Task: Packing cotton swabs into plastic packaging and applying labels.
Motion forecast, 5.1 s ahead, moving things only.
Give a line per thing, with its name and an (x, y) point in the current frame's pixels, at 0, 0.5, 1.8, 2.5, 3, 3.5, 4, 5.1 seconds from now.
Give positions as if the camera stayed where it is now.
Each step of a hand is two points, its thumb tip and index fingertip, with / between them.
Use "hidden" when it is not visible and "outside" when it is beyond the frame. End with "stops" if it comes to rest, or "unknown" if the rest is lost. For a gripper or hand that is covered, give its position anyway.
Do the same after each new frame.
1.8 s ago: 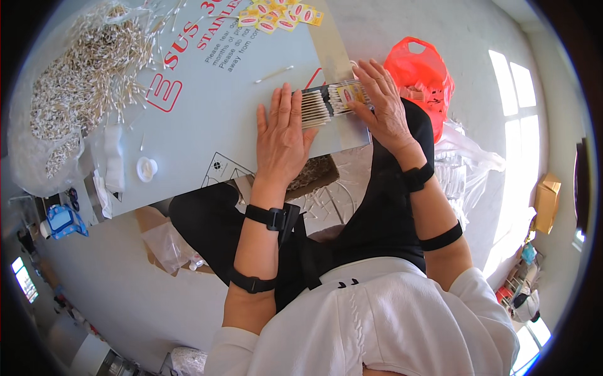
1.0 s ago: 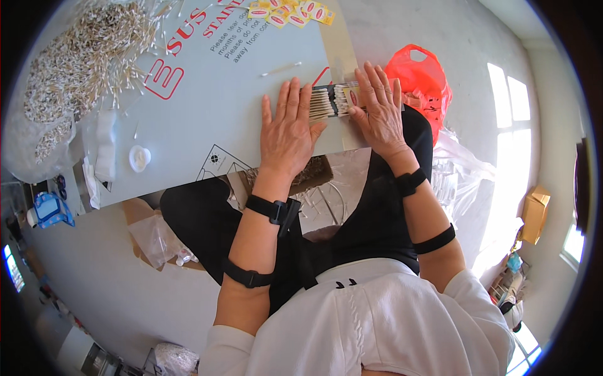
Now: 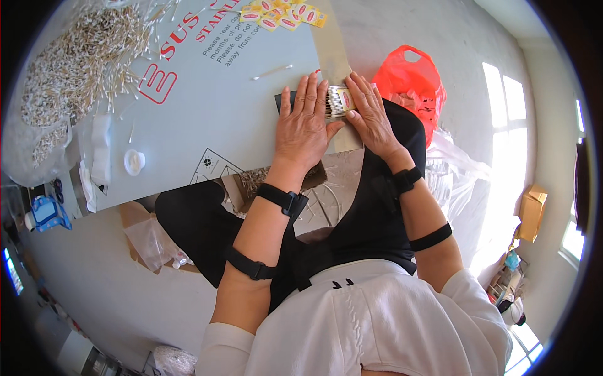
clear plastic swab packet with yellow label: (345, 100) (348, 100) (351, 100) (351, 100) (358, 99) (355, 98) (357, 100) (364, 99)
row of wooden cotton swabs: (327, 102) (321, 102) (315, 99) (328, 102) hidden hidden hidden hidden
left hand: (339, 122)/(324, 81) (311, 89)/(297, 65) (321, 118)/(319, 117) (323, 90)/(307, 68) (317, 89)/(309, 68) (320, 86)/(313, 66) (334, 92)/(321, 73) (329, 79)/(312, 63)
right hand: (345, 111)/(348, 78) (371, 84)/(362, 79) (355, 88)/(355, 83) (361, 86)/(352, 86) (371, 84)/(359, 85) (376, 85)/(365, 83) (377, 95)/(370, 93) (353, 75)/(352, 76)

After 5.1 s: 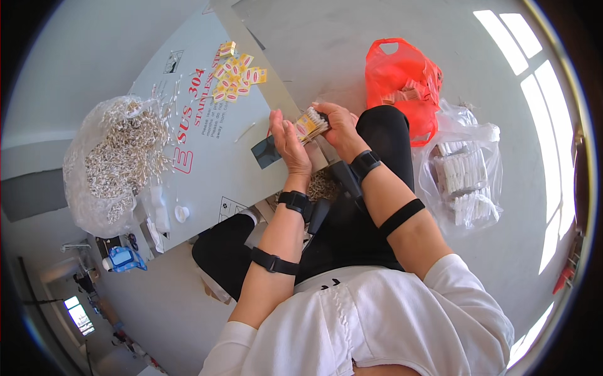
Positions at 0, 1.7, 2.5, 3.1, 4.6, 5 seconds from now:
handful of loose cotton swabs: hidden (163, 143) (191, 137) (206, 147) (201, 142) (201, 142)
left hand: (283, 120)/(276, 109) (181, 142)/(165, 148) (216, 142)/(207, 139) (224, 165)/(213, 162) (240, 177)/(235, 172) (244, 175)/(239, 172)
right hand: (315, 102)/(315, 103) (269, 170)/(261, 167) (265, 169)/(257, 167) (255, 154)/(244, 144) (274, 142)/(273, 141) (274, 171)/(271, 164)

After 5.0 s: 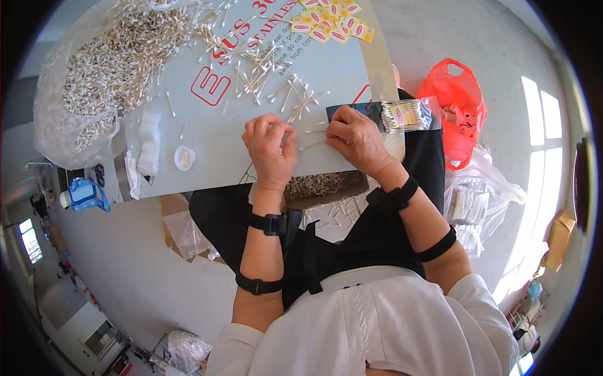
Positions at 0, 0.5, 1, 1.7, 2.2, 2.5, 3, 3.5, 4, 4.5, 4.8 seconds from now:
row of wooden cotton swabs: (318, 133) (313, 130) (315, 124) (316, 122) (316, 124) (319, 122) (318, 118) (310, 124) (315, 118) (313, 116) (318, 115)
left hand: (291, 134)/(289, 129) (288, 120)/(286, 115) (294, 128)/(291, 123) (266, 155)/(264, 143) (300, 127)/(292, 123) (309, 107)/(291, 105) (298, 114)/(295, 111) (289, 100)/(286, 96) (302, 105)/(302, 96) (297, 103)/(286, 84) (302, 96)/(289, 74)
right hand: (332, 143)/(334, 135) (330, 140)/(331, 130) (333, 140)/(337, 132) (340, 133)/(344, 122) (332, 136)/(334, 130) (333, 120)/(333, 109) (325, 103)/(321, 95) (317, 105)/(322, 100) (318, 84)/(318, 83) (329, 95)/(326, 86) (333, 89)/(328, 74)

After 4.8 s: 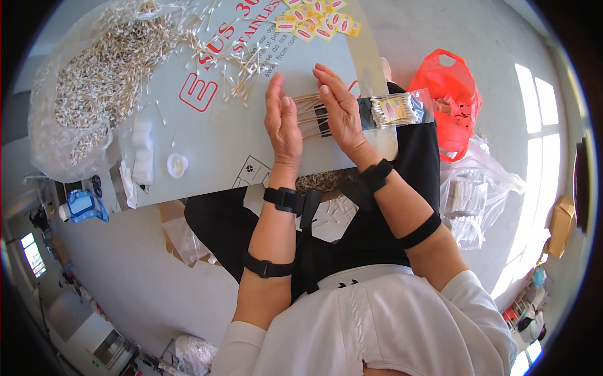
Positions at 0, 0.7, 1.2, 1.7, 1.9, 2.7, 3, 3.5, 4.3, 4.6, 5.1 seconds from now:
row of wooden cotton swabs: (308, 115) (312, 113) (312, 113) (310, 114) (314, 113) (315, 112) (316, 114) (315, 112) (324, 109) (319, 113) (319, 113)
left hand: (290, 96)/(276, 74) (315, 115)/(293, 85) (316, 116)/(292, 84) (294, 105)/(291, 85) (298, 111)/(294, 89) (310, 116)/(303, 91) (315, 132)/(308, 99) (303, 110)/(274, 84) (338, 135)/(316, 95) (309, 105)/(299, 83) (246, 100)/(238, 101)
right hand: (322, 87)/(316, 72) (312, 88)/(313, 86) (313, 92)/(321, 88) (321, 90)/(321, 83) (322, 91)/(323, 87) (324, 89)/(318, 87) (338, 98)/(332, 89) (340, 93)/(335, 75) (355, 98)/(345, 83) (356, 106)/(348, 89) (352, 103)/(345, 88)

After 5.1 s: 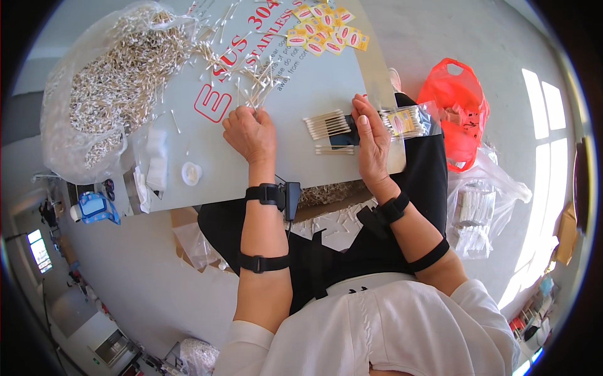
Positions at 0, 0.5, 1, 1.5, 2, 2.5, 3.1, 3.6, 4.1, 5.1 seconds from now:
left hand: (260, 111)/(253, 112) (279, 110)/(274, 107) (273, 103)/(271, 100) (312, 122)/(312, 116) (306, 112)/(306, 101) (306, 107)/(303, 90) (298, 126)/(283, 107) (296, 116)/(292, 96) (298, 140)/(276, 118) unknown
right hand: (362, 116)/(356, 101) (360, 116)/(355, 103) (360, 116)/(354, 103) (363, 117)/(355, 101) (365, 114)/(355, 99) (348, 99)/(342, 84) (356, 106)/(351, 88) (349, 113)/(346, 97) (362, 120)/(360, 105) (354, 144)/(351, 137)

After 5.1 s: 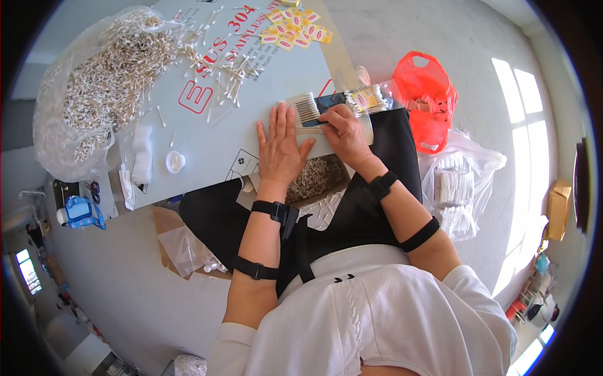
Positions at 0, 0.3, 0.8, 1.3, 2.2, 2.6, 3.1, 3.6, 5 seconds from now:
row of wooden cotton swabs: (301, 112) (303, 112) (304, 114) (304, 114) (304, 117) (305, 121) (300, 122) (315, 112) hidden
right hand: (324, 126)/(320, 120) (324, 122)/(321, 116) (322, 117)/(318, 109) (321, 114)/(317, 105) (314, 102)/(313, 101) (305, 92)/(305, 89) (324, 107)/(322, 96) (327, 95)/(323, 83) (361, 102)/(359, 84)

